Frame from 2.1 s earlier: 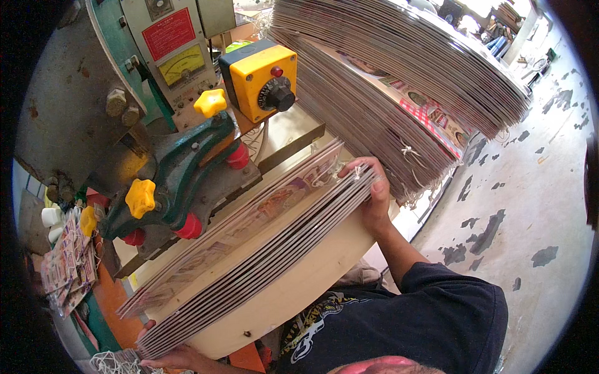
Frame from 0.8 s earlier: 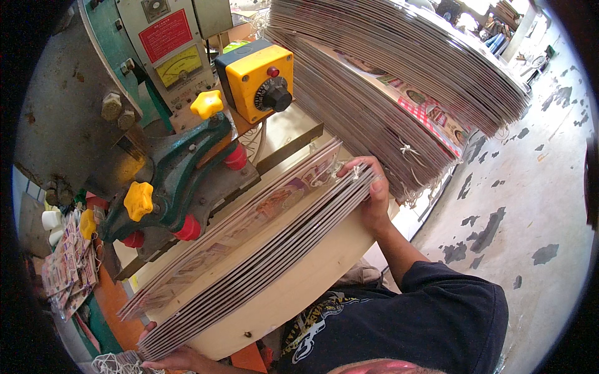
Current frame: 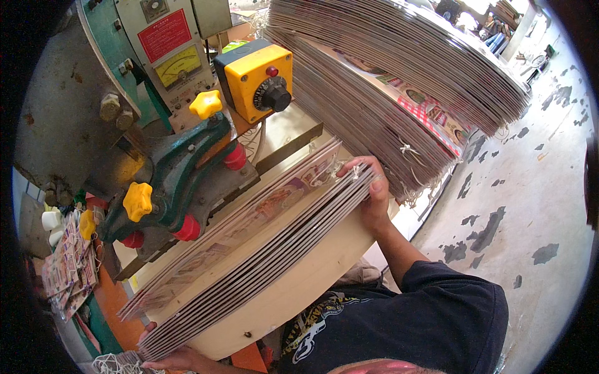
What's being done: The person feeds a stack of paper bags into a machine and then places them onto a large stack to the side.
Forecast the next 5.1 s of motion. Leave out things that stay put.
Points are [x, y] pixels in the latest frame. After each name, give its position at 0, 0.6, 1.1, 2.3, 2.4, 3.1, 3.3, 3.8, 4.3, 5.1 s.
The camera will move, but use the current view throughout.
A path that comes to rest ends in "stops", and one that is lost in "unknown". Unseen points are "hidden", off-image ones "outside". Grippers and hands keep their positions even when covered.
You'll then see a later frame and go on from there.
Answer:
stack of flat paper bags: [262, 267] [262, 267] [262, 267] [262, 267] [262, 267] [269, 257] [267, 257] [256, 268] stops

